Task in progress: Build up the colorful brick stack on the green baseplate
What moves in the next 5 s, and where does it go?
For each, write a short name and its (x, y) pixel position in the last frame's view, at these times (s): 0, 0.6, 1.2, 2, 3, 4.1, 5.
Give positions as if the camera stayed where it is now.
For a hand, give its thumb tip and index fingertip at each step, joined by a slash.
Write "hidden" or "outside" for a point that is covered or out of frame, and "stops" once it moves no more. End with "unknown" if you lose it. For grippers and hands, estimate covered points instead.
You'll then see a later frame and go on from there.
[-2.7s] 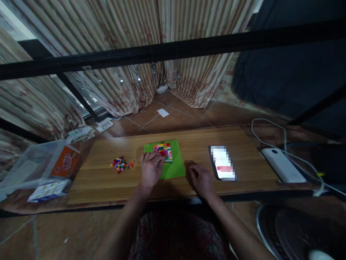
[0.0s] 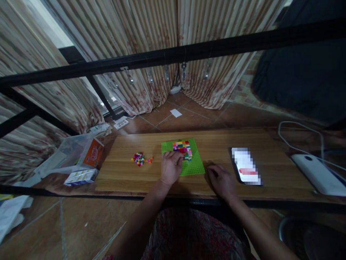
small purple brick: hidden (182, 155) (175, 153) stops
left hand: (182, 159)/(184, 159) (183, 157)/(185, 158) (179, 158)/(181, 157) (179, 159)/(182, 158) (177, 169)/(175, 158) (150, 163)/(149, 164) (177, 163)/(180, 162)
right hand: (210, 171)/(206, 170) (191, 145)/(189, 143) (182, 146)/(182, 142) (182, 149)/(181, 142) (179, 154)/(182, 143) (169, 147)/(174, 143) (201, 151)/(198, 151)

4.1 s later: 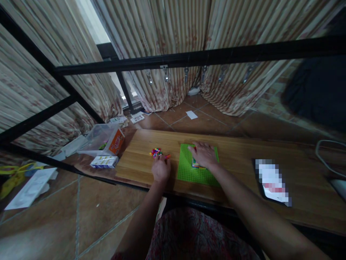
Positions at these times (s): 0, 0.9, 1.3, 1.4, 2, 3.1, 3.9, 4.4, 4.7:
small green brick: hidden (192, 164) (192, 165) (192, 164) (197, 162) (199, 160) (197, 161) stops
small orange brick: hidden (168, 155) (168, 155) (168, 155) (168, 155) (168, 155) (168, 155) (177, 158) (183, 159)
left hand: (168, 160)/(166, 160) (198, 164)/(201, 164) (200, 163)/(203, 156) (200, 163)/(203, 157) (200, 164)/(202, 164) (199, 164)/(206, 160) (200, 164)/(202, 155) (170, 159)/(171, 154) (169, 156)/(170, 155)
right hand: (189, 147)/(193, 144) (223, 156)/(218, 156) (221, 157)/(216, 156) (221, 157)/(216, 156) (220, 159)/(215, 157) (219, 161)/(214, 158) stops

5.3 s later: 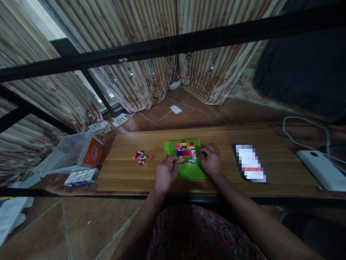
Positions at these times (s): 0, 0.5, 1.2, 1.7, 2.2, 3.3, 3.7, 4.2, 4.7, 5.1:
left hand: (176, 161)/(179, 161) (182, 160)/(184, 160) (183, 160)/(184, 160) (183, 160)/(183, 158) (182, 161)/(183, 159) (194, 148)/(188, 137) (199, 147)/(190, 144) (196, 146)/(190, 139) (144, 163)/(147, 160) (151, 159)/(152, 159)

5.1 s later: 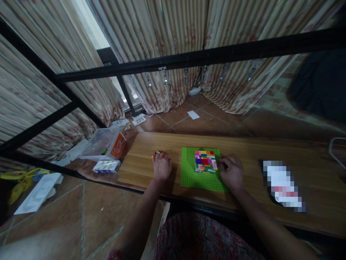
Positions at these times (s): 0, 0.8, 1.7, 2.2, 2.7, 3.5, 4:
left hand: (169, 160)/(170, 161) (199, 152)/(201, 153) (197, 151)/(197, 152) (199, 151)/(197, 151) (199, 151)/(198, 150) (196, 149)/(199, 151) (175, 160)/(176, 159)

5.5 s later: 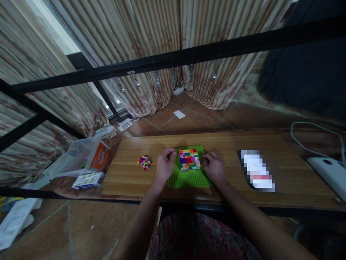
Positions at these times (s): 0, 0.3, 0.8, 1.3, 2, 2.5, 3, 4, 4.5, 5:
small yellow brick: (169, 155) (174, 149) (177, 153) (178, 152) (179, 152) (182, 152) (183, 153) (183, 155) stops
left hand: (175, 153)/(177, 153) (180, 146)/(181, 147) (182, 150)/(183, 150) (181, 150)/(183, 149) (182, 150)/(183, 152) (182, 150)/(184, 149) (182, 150)/(185, 149) (181, 149)/(185, 152) (161, 161)/(162, 158) (145, 172)/(146, 170)

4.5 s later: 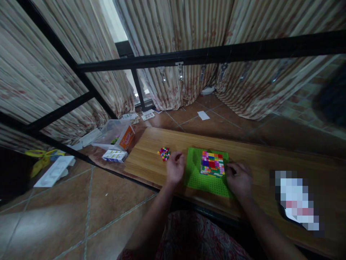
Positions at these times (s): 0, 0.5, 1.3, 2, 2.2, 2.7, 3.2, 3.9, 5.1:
small red brick: hidden (160, 156) (193, 156) (203, 155) (203, 154) (201, 152) (204, 151) (205, 152) (207, 153)
left hand: (183, 156)/(183, 154) (164, 162)/(165, 160) (196, 158)/(199, 157) (205, 155)/(208, 154) (204, 154)/(206, 153) (202, 153)/(202, 150) (204, 149)/(207, 150) (204, 149)/(208, 154) (206, 151)/(210, 154)

